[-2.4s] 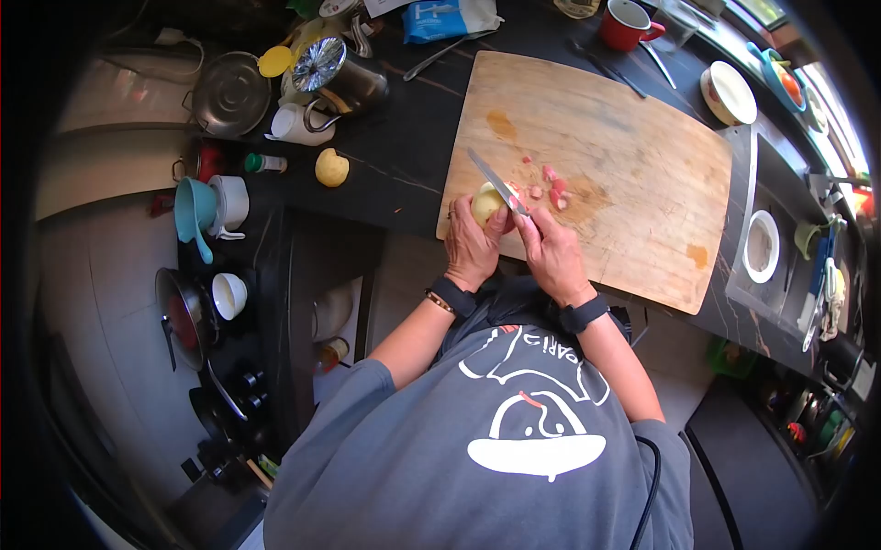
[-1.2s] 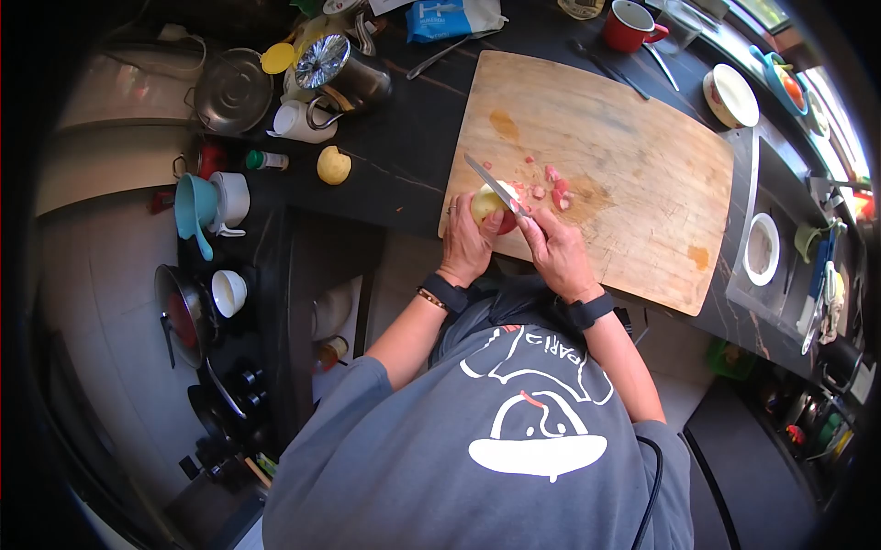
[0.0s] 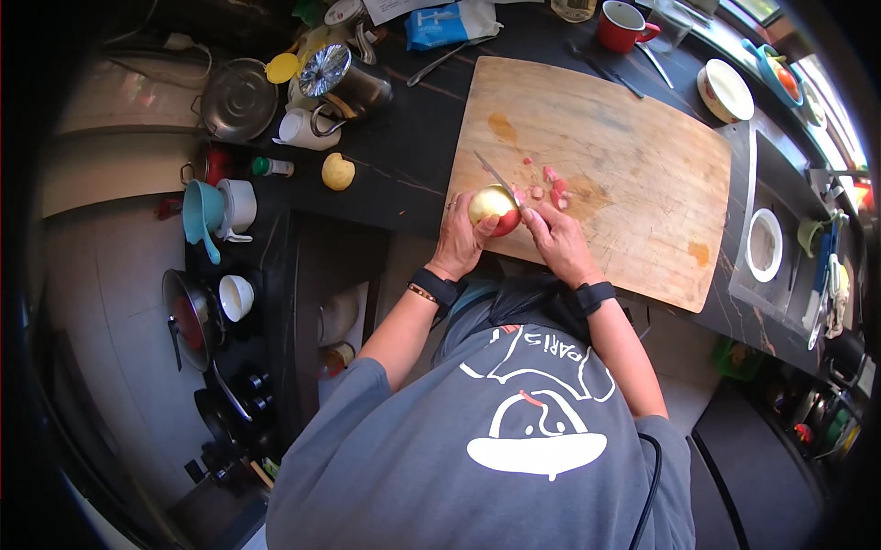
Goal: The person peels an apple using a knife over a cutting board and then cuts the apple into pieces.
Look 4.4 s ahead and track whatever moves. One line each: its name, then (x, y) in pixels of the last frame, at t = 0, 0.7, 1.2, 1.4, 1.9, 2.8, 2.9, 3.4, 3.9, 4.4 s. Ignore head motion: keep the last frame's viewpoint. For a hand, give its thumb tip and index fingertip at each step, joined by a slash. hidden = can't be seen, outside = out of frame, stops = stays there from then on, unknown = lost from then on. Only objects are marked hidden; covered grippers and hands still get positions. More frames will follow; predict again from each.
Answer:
partly peeled red apple: (494, 210) (496, 215) (496, 215) (495, 218) (494, 214) (490, 219) (489, 217) (474, 214) stops
small steel knife: (507, 190) (510, 193) (522, 175) (506, 195) (502, 207) (503, 207) (501, 201) (486, 210) stops
left hand: (502, 219)/(480, 194) (503, 230)/(480, 194) (502, 235)/(481, 193) (501, 237)/(482, 193) (501, 233)/(479, 194) (498, 228)/(490, 203) (498, 225)/(487, 201) (485, 232)/(470, 196) stops
right hand: (526, 209)/(530, 218) (527, 214)/(527, 220) (546, 201)/(552, 214) (530, 224)/(542, 221) (521, 232)/(534, 228) (518, 229)/(531, 232) (514, 227)/(528, 231) (492, 236)/(502, 251) stops

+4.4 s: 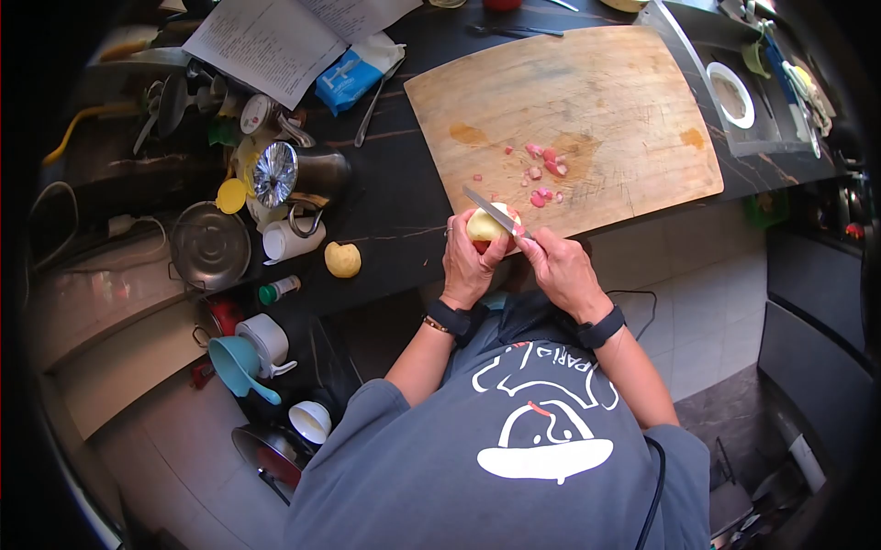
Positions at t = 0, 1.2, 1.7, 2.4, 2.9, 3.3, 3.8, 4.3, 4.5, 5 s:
left hand: (514, 237)/(476, 213) (508, 233)/(477, 214) (510, 234)/(476, 213) (510, 234)/(476, 214) (513, 239)/(476, 214) (511, 242)/(477, 216) (511, 250)/(477, 216) stops

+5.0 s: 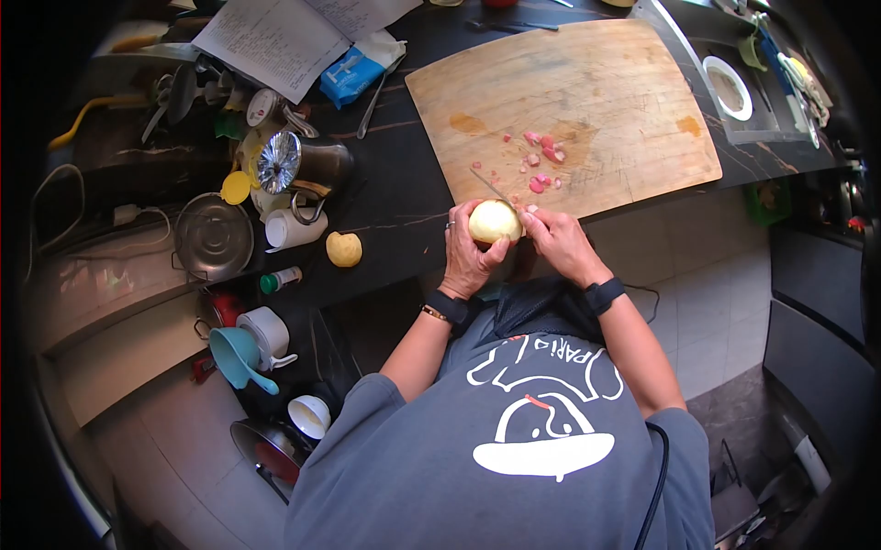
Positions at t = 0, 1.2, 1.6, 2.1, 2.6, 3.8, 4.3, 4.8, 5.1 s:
small steel knife: (504, 199) (493, 209) (493, 205) (495, 201) (496, 201) (483, 217) (480, 207) (495, 203) (487, 209)
right hand: (524, 216)/(527, 226) (513, 228)/(528, 236) (514, 223)/(524, 231) (515, 217)/(521, 230) (516, 214)/(525, 234) (509, 235)/(525, 235) (505, 228)/(523, 229) (511, 218)/(524, 225) (509, 230)/(524, 233)

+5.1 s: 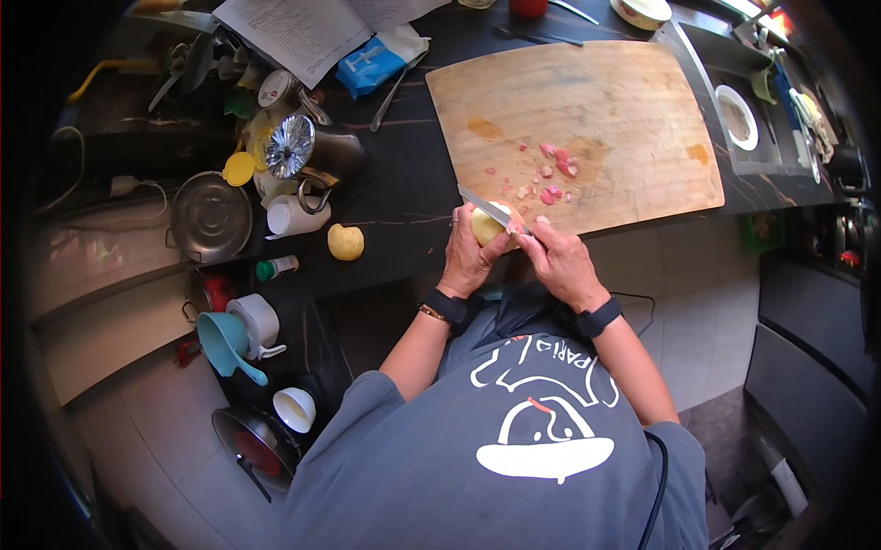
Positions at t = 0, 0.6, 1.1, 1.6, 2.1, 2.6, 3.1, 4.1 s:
left hand: (515, 235)/(482, 202) (513, 234)/(482, 203) (514, 230)/(483, 200) (512, 241)/(481, 205) (512, 247)/(482, 206) (512, 248)/(483, 207) (516, 254)/(487, 213) (511, 259)/(483, 210)

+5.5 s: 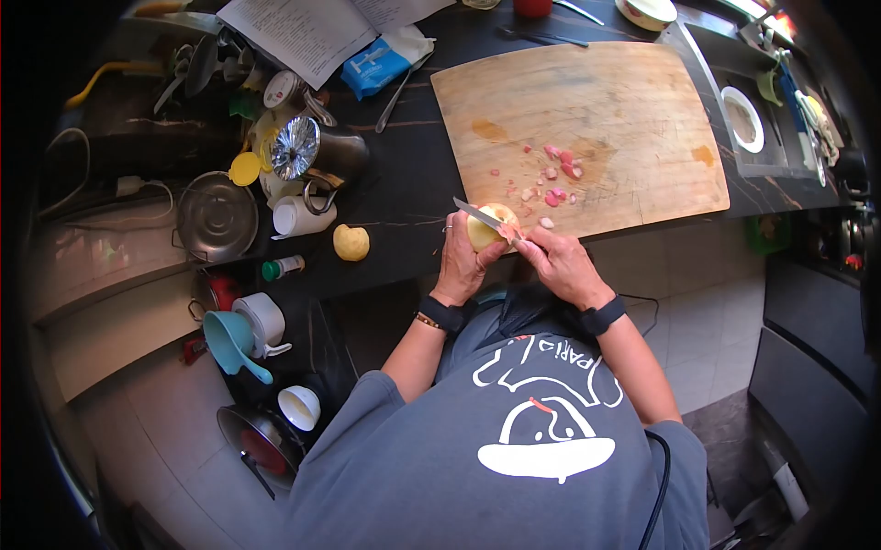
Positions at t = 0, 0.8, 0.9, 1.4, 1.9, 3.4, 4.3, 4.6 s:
small steel knife: (494, 223) (503, 215) (502, 214) (514, 207) (499, 221) (502, 219) (500, 217) (502, 211)
left hand: (513, 245)/(477, 209) (517, 245)/(476, 206) (518, 245)/(476, 206) (521, 248)/(480, 206) (522, 252)/(482, 210) (516, 239)/(474, 207) (496, 216)/(470, 206) (495, 209)/(471, 206)
right hand: (519, 243)/(526, 248) (522, 232)/(529, 236) (521, 231)/(527, 233) (531, 224)/(535, 232) (522, 242)/(533, 243) (525, 240)/(534, 242) (518, 244)/(529, 246) (517, 235)/(526, 239)

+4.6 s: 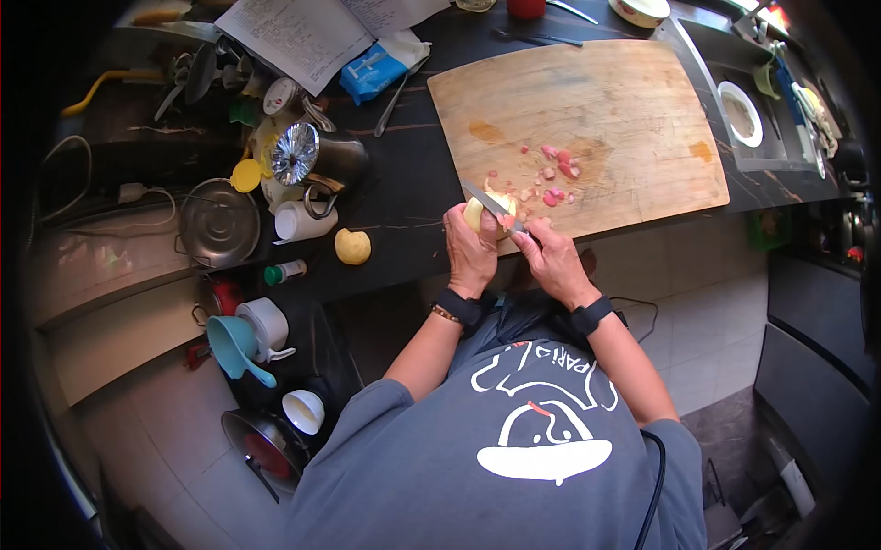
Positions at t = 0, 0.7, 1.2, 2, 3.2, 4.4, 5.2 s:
left hand: (494, 210)/(470, 207) (496, 214)/(472, 206) (495, 216)/(472, 206) (495, 215)/(471, 205) (494, 213)/(471, 205) (502, 229)/(472, 204) (506, 234)/(475, 201)
right hand: (515, 236)/(525, 239) (520, 227)/(531, 235) (521, 225)/(528, 233) (513, 235)/(524, 243) (527, 220)/(534, 231) (521, 232)/(527, 234) (524, 220)/(527, 230)

